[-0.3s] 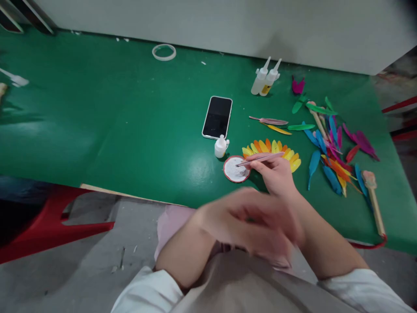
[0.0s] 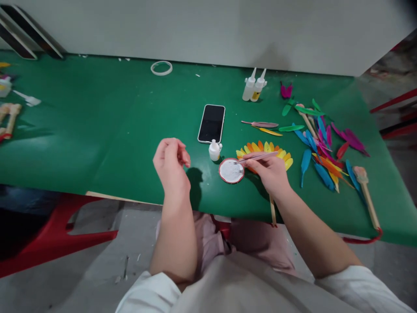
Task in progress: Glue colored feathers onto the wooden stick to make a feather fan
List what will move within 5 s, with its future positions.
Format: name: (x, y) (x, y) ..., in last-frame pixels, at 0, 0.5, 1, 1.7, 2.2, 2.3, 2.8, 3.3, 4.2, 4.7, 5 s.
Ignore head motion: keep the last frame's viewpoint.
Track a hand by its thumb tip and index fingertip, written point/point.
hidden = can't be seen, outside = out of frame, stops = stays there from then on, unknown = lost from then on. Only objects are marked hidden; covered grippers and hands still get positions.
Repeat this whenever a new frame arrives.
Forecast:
pink tweezers: (256, 156) (252, 167) (250, 168) (254, 163) (267, 154) (270, 154) (282, 151) (305, 140) (316, 149) (324, 152) (324, 150)
translucent glue bottle: (214, 150) (214, 150) (214, 150) (214, 150) (216, 152) (217, 151) (221, 113) (223, 124) (227, 136) (233, 131) (232, 129)
left hand: (176, 140)/(182, 148) (202, 144)/(202, 140) (204, 146)/(205, 140) (204, 153)/(204, 138) (225, 156)/(216, 140) (225, 155)/(219, 146) (216, 113)/(214, 90) (219, 123)/(216, 118) (211, 113)/(225, 130) (216, 117)/(227, 123) (216, 117)/(225, 121)
right hand: (245, 160)/(244, 161) (243, 169)/(240, 170) (242, 170)/(238, 170) (246, 166)/(242, 167) (263, 156)/(259, 154) (264, 155)/(259, 154) (277, 151)/(270, 150) (296, 139)/(290, 137) (294, 148)/(292, 144) (297, 153)/(303, 142) (295, 151)/(300, 140)

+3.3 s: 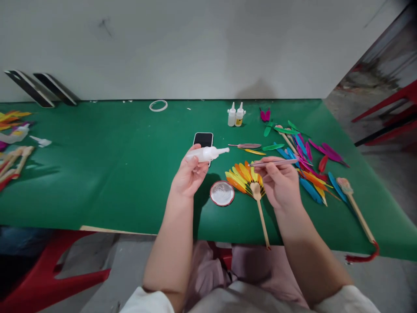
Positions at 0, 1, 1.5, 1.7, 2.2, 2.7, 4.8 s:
pink tweezers: (275, 163) (270, 176) (276, 178) (276, 177) (277, 175) (279, 173) (301, 180)
translucent glue bottle: (205, 155) (209, 164) (211, 161) (210, 161) (211, 160) (212, 160) (208, 170)
left hand: (200, 155)/(201, 148) (192, 147)/(210, 157) (194, 153)/(208, 153) (193, 153)/(206, 152) (195, 154)/(208, 152) (195, 156)/(207, 151) (213, 184)/(198, 165)
right hand: (266, 163)/(264, 161) (256, 176)/(253, 172) (260, 179)/(259, 172) (259, 177)/(257, 170) (257, 175)/(258, 168) (261, 172)/(262, 164) (280, 176)/(284, 166)

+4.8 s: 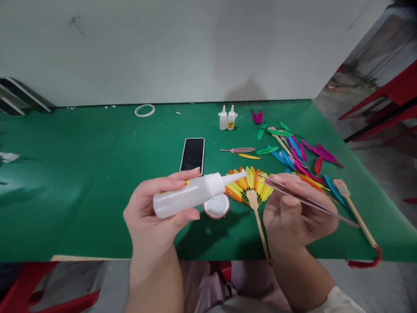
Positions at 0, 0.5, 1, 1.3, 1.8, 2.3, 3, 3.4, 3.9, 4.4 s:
pink tweezers: (305, 200) (291, 172) (284, 173) (283, 173) stops
translucent glue bottle: (193, 194) (202, 201) (208, 196) (211, 197) stops
left hand: (200, 209)/(180, 188) (203, 220)/(193, 189) (203, 214)/(199, 182) (206, 214)/(203, 183) (206, 215)/(202, 185) (210, 215)/(205, 184) (210, 216)/(203, 186) (210, 218)/(205, 186) stops
right hand: (278, 193)/(283, 183) (298, 168)/(281, 171) (286, 168)/(270, 180) (283, 169)/(270, 181) (282, 167)/(269, 179) (281, 167)/(269, 180) (279, 167)/(269, 180) (280, 169)/(269, 181) (277, 171)/(269, 183) (276, 171)/(267, 183)

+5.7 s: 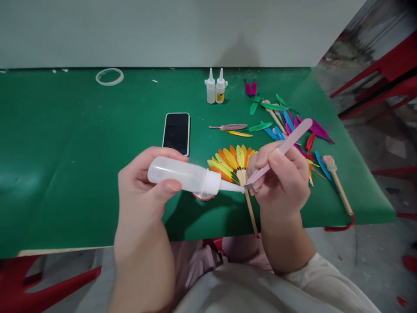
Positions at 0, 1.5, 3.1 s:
pink tweezers: (279, 152) (276, 154) (310, 161)
translucent glue bottle: (189, 177) (184, 174) (186, 152)
left hand: (175, 185)/(180, 162) (169, 157)/(174, 168) (157, 143)/(176, 153)
right hand: (270, 153)/(260, 166) (261, 154)/(251, 164) (297, 156)/(289, 154)

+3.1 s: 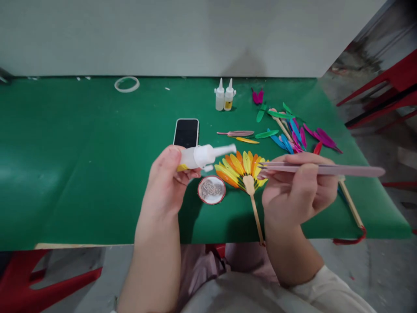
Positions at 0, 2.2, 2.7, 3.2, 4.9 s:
pink tweezers: (319, 170) (286, 192) (286, 189) hidden (289, 190)
translucent glue bottle: (199, 156) (222, 177) (222, 177) (223, 179) (219, 173)
left hand: (175, 148)/(189, 158) (240, 185)/(232, 175) (238, 188)/(232, 177) (236, 190)/(233, 178) (231, 179)/(225, 168)
right hand: (306, 165)/(298, 162) (262, 194)/(263, 181) (260, 188)/(259, 177) unknown

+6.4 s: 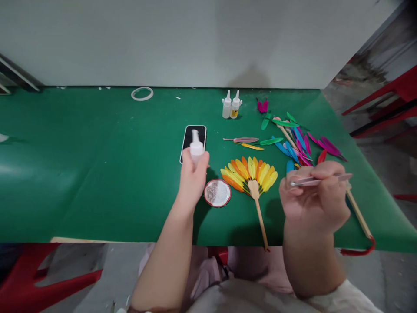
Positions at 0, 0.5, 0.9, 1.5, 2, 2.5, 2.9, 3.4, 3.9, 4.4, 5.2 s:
pink tweezers: (321, 180) (286, 159) (278, 164) (278, 162) (276, 164) (270, 165) (268, 166) (268, 166) (268, 165) (276, 163) (289, 158)
translucent glue bottle: (196, 150) (195, 157) (194, 163) (190, 169) stops
right hand: (314, 176)/(313, 177) (278, 158)/(277, 159) (265, 164)/(262, 167) (267, 162)/(263, 164) (265, 164)/(261, 167) (260, 165)/(256, 167) (258, 167)/(254, 168) (258, 167)/(254, 168) (257, 167)/(254, 168) (264, 164)/(261, 164) (271, 157)/(270, 158)

